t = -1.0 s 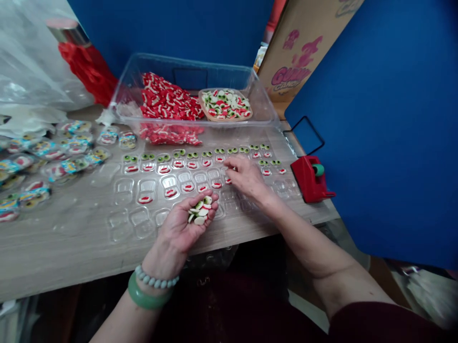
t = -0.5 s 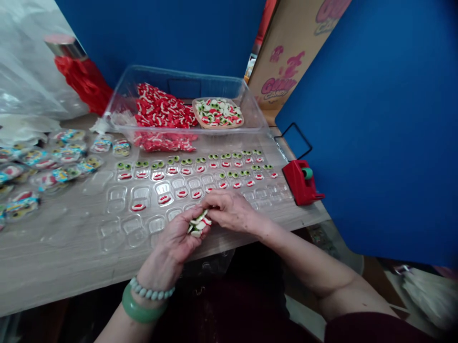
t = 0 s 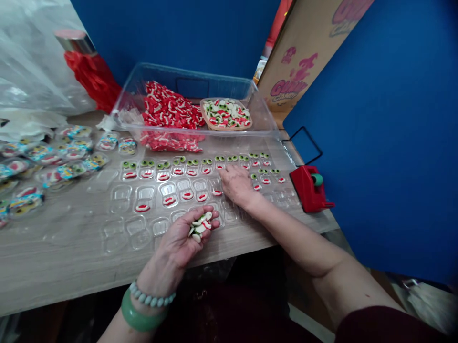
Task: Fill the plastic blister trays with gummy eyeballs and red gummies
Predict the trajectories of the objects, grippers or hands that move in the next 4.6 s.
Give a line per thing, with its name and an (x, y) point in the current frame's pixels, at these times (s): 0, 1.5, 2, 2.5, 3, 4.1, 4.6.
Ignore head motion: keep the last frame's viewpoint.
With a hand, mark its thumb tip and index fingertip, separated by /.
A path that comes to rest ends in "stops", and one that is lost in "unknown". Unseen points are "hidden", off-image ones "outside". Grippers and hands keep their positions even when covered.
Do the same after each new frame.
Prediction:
handful of eyeball and red gummies: (201, 226) (196, 222) (197, 230) (192, 227) (190, 224) (190, 229) (189, 229)
left hand: (207, 212)/(210, 207) (195, 209)/(202, 202) (199, 213)/(205, 208) (195, 211)/(200, 208) (190, 207)/(198, 206) (193, 209)/(202, 209) (190, 210)/(200, 209)
right hand: (225, 178)/(220, 176) (215, 193)/(209, 194) (211, 217)/(204, 220) (217, 185)/(213, 187) (214, 185)/(206, 187) (213, 183)/(209, 183) (216, 188)/(212, 188)

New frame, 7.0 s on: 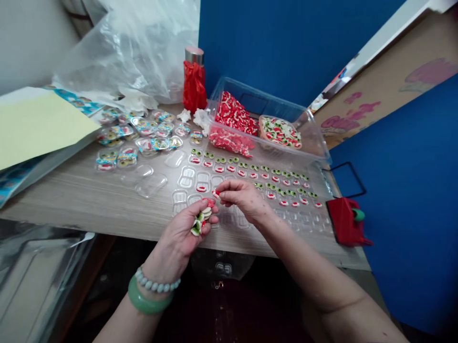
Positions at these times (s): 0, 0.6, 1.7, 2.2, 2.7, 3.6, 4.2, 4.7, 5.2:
handful of eyeball and red gummies: (202, 219) (157, 219) (199, 246) (157, 247) (151, 239) (223, 219) (222, 216) (220, 217) (217, 214)
red and white teeth gummy: (216, 195) (183, 181) stops
green gummy eyeball: hidden hidden hidden hidden hidden hidden (237, 200) (246, 185) (246, 182)
left hand: (211, 202)/(212, 202) (167, 203)/(166, 201) (210, 223)/(210, 227) (171, 225)/(174, 219) (158, 218)/(166, 215) (231, 211)/(232, 201) (232, 202)/(234, 197) (223, 197)/(234, 200) (218, 193)/(228, 191)
right hand: (221, 197)/(218, 192) (187, 181)/(184, 182) (214, 226)/(210, 232) (181, 208)/(180, 212) (178, 213)/(174, 218) (255, 184)/(249, 182) (237, 199)/(230, 200) (249, 185)/(244, 184) (231, 200)/(224, 203)

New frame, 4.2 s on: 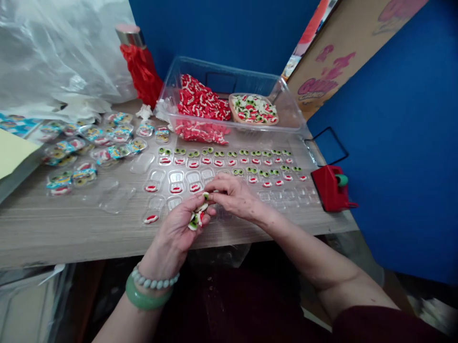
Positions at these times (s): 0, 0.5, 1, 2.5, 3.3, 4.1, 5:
handful of eyeball and red gummies: (198, 215) (197, 216) (194, 214) (184, 212) (188, 216) (183, 213) (181, 219)
green gummy eyeball: (206, 196) (222, 176) (217, 174) (217, 174) (217, 174) hidden hidden
left hand: (207, 198)/(208, 193) (197, 195)/(209, 195) (192, 191)/(201, 187) (187, 192)/(195, 185) (188, 194)/(193, 190) (182, 191)/(192, 186) (186, 197)/(190, 195)
right hand: (210, 194)/(204, 196) (227, 174)/(223, 175) (205, 196)/(199, 200) (207, 173)/(206, 177) (200, 207)/(191, 215) (204, 172)/(201, 176) (195, 176)/(192, 176)

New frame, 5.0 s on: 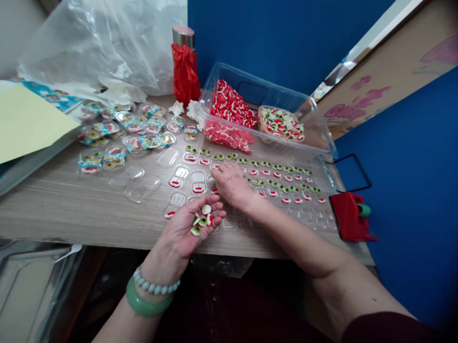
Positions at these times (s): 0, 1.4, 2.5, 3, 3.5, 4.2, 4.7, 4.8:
handful of eyeball and red gummies: (203, 220) (195, 222) (188, 216) (187, 221) (187, 221) (172, 215) (174, 235) (173, 233)
green gummy eyeball: hidden hidden (177, 231) (178, 232) (176, 231) (167, 226) (173, 239) (170, 239)
left hand: (209, 199)/(215, 197) (191, 187)/(208, 199) (197, 208)/(195, 193) (197, 199)/(194, 191) (194, 201)/(198, 193) (165, 189)/(179, 182) (176, 197)/(185, 192) (172, 196)/(182, 191)
right hand: (218, 178)/(214, 178) (216, 177)/(213, 181) (204, 174)/(201, 177) (195, 200)/(191, 201) (206, 175)/(199, 175) (184, 202)/(181, 206) (178, 211)/(180, 215) (180, 197)/(179, 204)

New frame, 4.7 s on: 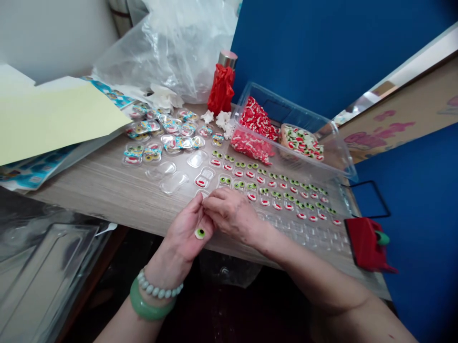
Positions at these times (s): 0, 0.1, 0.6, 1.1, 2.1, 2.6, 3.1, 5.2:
handful of eyeball and red gummies: (200, 230) (200, 228) (190, 213) (190, 213) (189, 190) (197, 208) hidden hidden
red and white teeth gummy: hidden hidden (201, 195) (198, 191) (188, 190) (197, 208) (224, 235) (215, 220)
green gummy eyeball: (200, 232) (198, 232) (185, 222) (188, 220) (206, 172) stops
left hand: (204, 195)/(215, 192) (201, 194)/(212, 191) (189, 187)/(203, 183) (188, 186)/(200, 182) (191, 180)/(196, 180) (184, 195)/(201, 195) (216, 239)/(221, 235) (179, 180)/(178, 174)
right hand: (207, 208)/(207, 213) (209, 196)/(207, 202) (212, 172)/(210, 175) (197, 205)/(194, 208) (210, 171)/(205, 172) (210, 213)/(201, 211) (223, 234)/(221, 237) (282, 168)/(272, 167)

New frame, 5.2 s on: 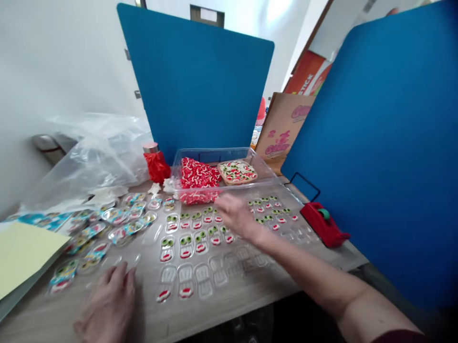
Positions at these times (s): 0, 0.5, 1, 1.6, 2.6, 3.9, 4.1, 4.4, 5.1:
handful of mixed gummies: hidden hidden (234, 170) (241, 164) (211, 336) outside outside outside outside
red and white teeth gummy: hidden hidden hidden hidden hidden (222, 313) (218, 322) (212, 320) (212, 290)
left hand: (133, 273)/(134, 265) (200, 239)/(198, 234) (207, 250)/(206, 247) (221, 233)/(228, 234) (201, 307)/(209, 302) (215, 327)/(217, 318) (218, 326)/(219, 326) (214, 325)/(212, 322) (207, 329)/(208, 325)
right hand: (219, 209)/(213, 211) (231, 179)/(227, 175) (232, 170)/(230, 169) (238, 164)/(237, 162) (209, 315)/(202, 314) (224, 324)/(217, 306) (218, 329)/(210, 312) (215, 321)/(210, 328) (213, 292)/(207, 293)

